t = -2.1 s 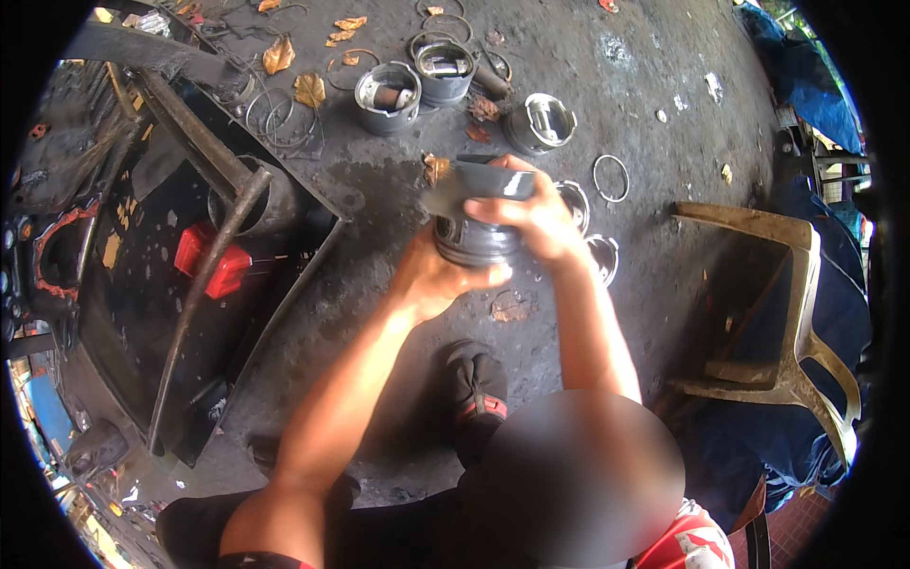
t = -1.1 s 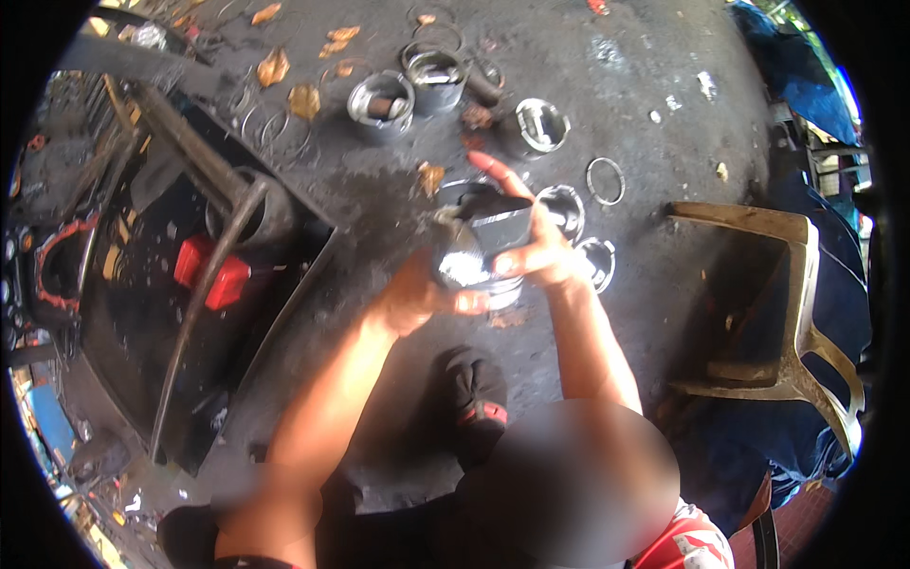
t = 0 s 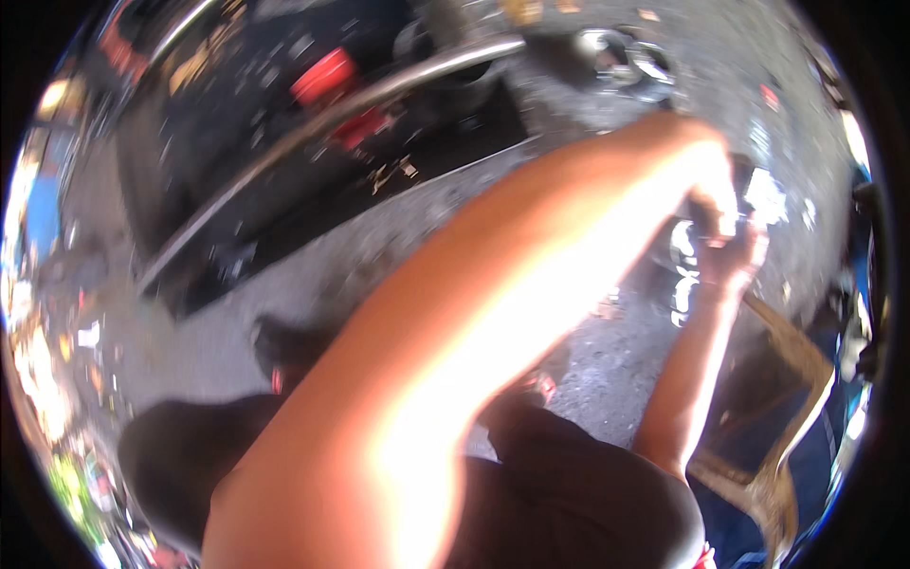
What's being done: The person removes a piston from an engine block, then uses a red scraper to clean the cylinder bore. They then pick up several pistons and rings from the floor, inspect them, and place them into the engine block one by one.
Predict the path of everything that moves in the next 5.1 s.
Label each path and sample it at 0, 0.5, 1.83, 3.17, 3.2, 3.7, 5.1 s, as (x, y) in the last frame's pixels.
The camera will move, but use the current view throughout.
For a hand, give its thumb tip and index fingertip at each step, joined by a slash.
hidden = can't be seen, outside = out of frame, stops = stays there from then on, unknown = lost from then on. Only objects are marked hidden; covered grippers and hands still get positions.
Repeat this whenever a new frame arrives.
dark gray sandpaper strip: hidden (654, 189) (656, 176) (677, 197) (676, 197) (715, 157) (678, 131)
gray metal piston: (728, 199) (706, 192) (729, 221) (730, 229) (728, 229) (690, 184) (740, 218)
gray metal piston: (724, 159) (724, 159) (724, 159) (724, 159) (724, 159) (724, 159) (673, 151)
left hand: (665, 305)/(686, 252) (631, 246)/(644, 188) (654, 261)/(648, 191) (653, 257)/(651, 206) (654, 252)/(651, 201) (638, 217)/(632, 152) (650, 195)/(646, 136)
right hand: (749, 212)/(739, 186) (640, 205)/(667, 144) (652, 210)/(649, 170) (672, 214)/(662, 173) (668, 215)/(662, 172) (701, 150)/(743, 160) (671, 147)/(686, 91)

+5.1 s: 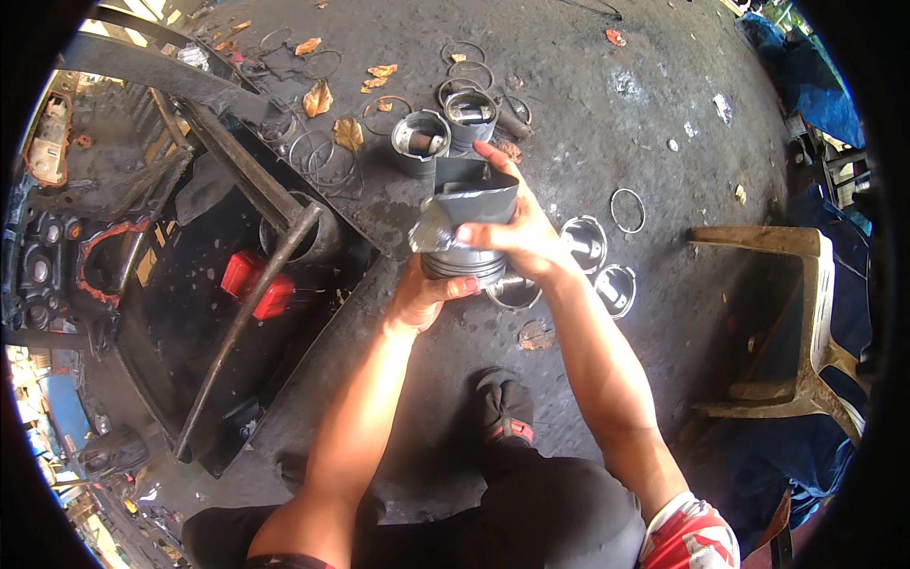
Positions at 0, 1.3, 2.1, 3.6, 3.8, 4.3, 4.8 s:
dark gray sandpaper strip: (472, 208) (464, 225) (486, 230) (491, 255) (480, 214) (458, 203) (477, 211)
gray metal piston: (465, 239) (465, 221) (476, 243) (482, 261) (471, 257) (464, 239) (478, 243)
left hand: (473, 286)/(466, 219) (498, 280)/(468, 213) (491, 291)/(488, 237) (498, 312)/(490, 227) (493, 292)/(489, 236) (476, 289)/(476, 254) (501, 300)/(487, 233)
right hand: (455, 242)/(475, 151) (457, 262)/(480, 159) (473, 264)/(464, 164) (481, 281)/(457, 187) (462, 243)/(461, 190) (456, 236)/(458, 207) (472, 245)/(470, 202)

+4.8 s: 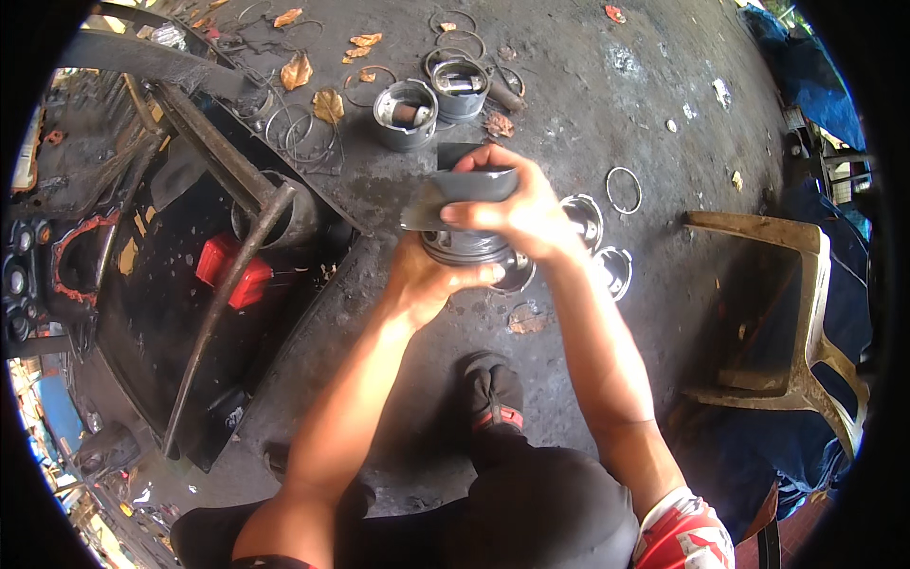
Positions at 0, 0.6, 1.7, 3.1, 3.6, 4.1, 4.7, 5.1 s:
dark gray sandpaper strip: (466, 189) (454, 217) (438, 176) (505, 177) (475, 152) (467, 179) (399, 176) (418, 195)
gray metal piston: (466, 223) (455, 209) (442, 203) (499, 183) stops
gray metal piston: (405, 115) (405, 115) (405, 115) (408, 117) (447, 197) (456, 208) (395, 195) (437, 219)
left hand: (492, 287)/(477, 211) (490, 290)/(470, 198) (475, 267)/(457, 189) (404, 136)/(407, 128) (432, 163)/(441, 139) (446, 248)/(435, 200) (375, 235)/(371, 207) (408, 257)/(401, 218)
right hand: (461, 227)/(458, 179) (456, 265)/(461, 132) (430, 212)/(440, 174) (485, 196)/(508, 152) (457, 175)/(465, 115) (457, 199)/(469, 130) (379, 239)/(425, 116) (401, 256)/(416, 127)

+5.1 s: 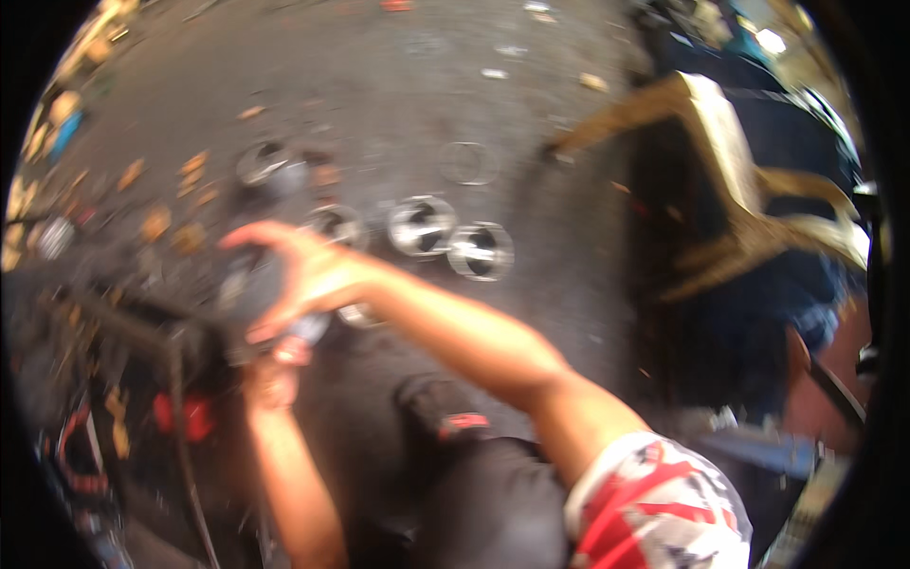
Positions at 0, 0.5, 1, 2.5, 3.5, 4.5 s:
dark gray sandpaper strip: (256, 289) (277, 285) (295, 284) (297, 271) (300, 302) (287, 302)
gray metal piston: (276, 302) (252, 297) (266, 316) (280, 310) (286, 326) (277, 322)
left hand: (289, 336)/(274, 305) (325, 328)/(301, 273) (338, 337)/(316, 276) (353, 333)/(322, 279) (343, 351)/(323, 286) (327, 356)/(304, 285)
right hand: (265, 345)/(233, 233) (279, 328)/(262, 244) (303, 328)/(269, 268) (307, 319)/(286, 262) (303, 344)/(266, 271) (291, 351)/(259, 278)

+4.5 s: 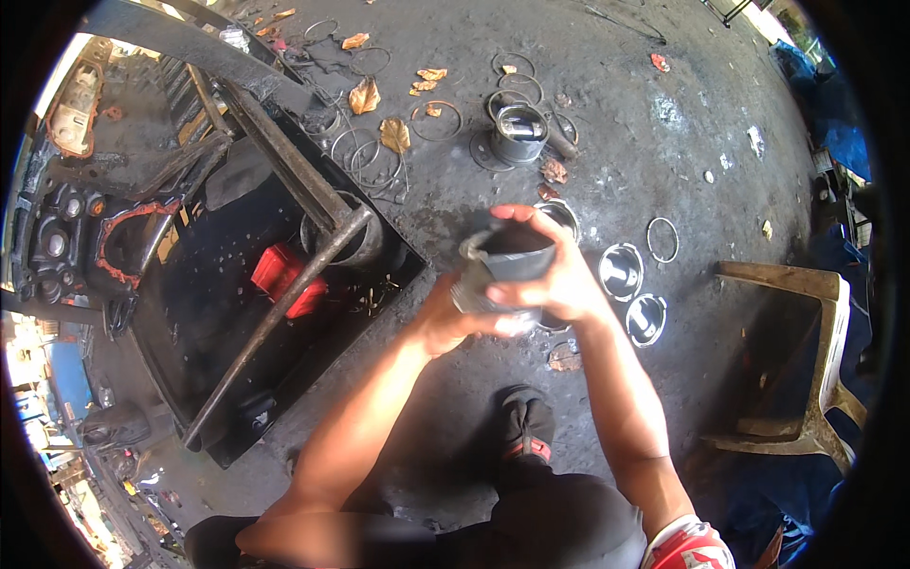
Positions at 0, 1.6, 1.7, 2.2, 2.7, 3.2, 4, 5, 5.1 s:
dark gray sandpaper strip: (512, 265) (531, 137) (517, 139) (550, 122) (530, 193) (223, 120) (291, 188) (217, 235) (217, 234)
gray metal piston: (502, 277) (486, 266) (494, 273) stops
gray metal piston: (519, 135) (519, 135) (513, 130) (530, 143) (514, 225) (208, 184) (264, 249) (228, 268) (227, 268)
red plastic container: (289, 280) (289, 280) (289, 280) (289, 280) (289, 280) (289, 280) (276, 270) (118, 380) (116, 380)
left hand: (515, 332)/(515, 256) (517, 305)/(478, 245) (511, 311)/(479, 248) (519, 300)/(459, 206) (537, 282)/(505, 215) (209, 234)/(252, 178) (271, 257)/(274, 254) (140, 350)/(135, 335) (139, 348)/(135, 332)
right hand: (492, 309)/(489, 225) (518, 150)/(558, 83) (506, 154)/(535, 85) (534, 137)/(556, 93) (519, 217)/(532, 143) (177, 174)/(260, 68) (302, 183)/(271, 186) (225, 218)/(224, 226) (224, 219)/(225, 224)

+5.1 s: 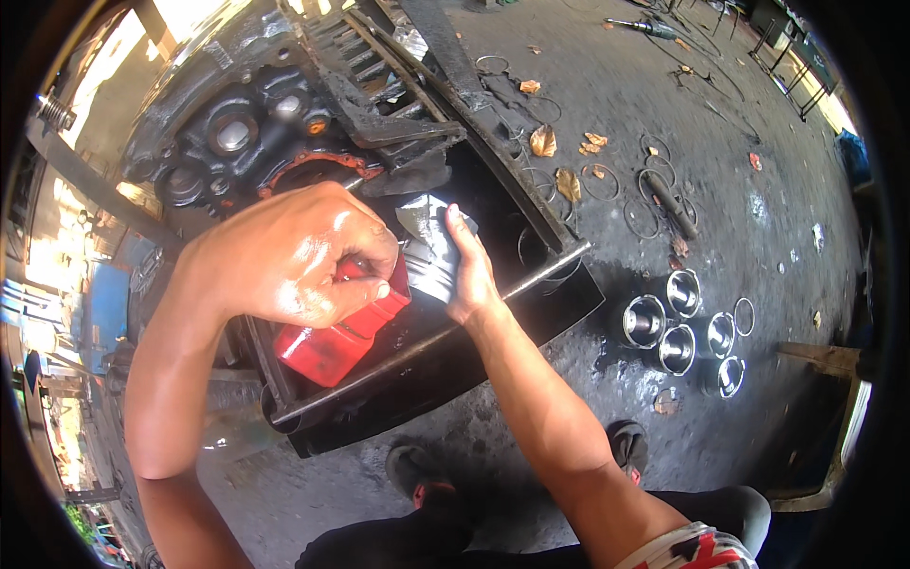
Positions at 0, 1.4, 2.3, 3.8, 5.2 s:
dark gray sandpaper strip: (425, 218) (432, 222) (375, 256) (381, 271) (402, 269)
gray metal piston: (432, 253) (427, 256) (378, 276) (387, 284) (398, 295)
red plastic container: (341, 324) (346, 321) hidden (330, 299) (330, 299)
left hand: (370, 297)/(363, 278) (357, 317)/(339, 287) (399, 307)/(387, 282) (404, 329)/(391, 267) (393, 327)/(398, 272)
right hand: (451, 206)/(428, 211) (441, 223)/(428, 215) (368, 291)/(402, 202) (372, 307)/(367, 232) (391, 296)/(384, 202)

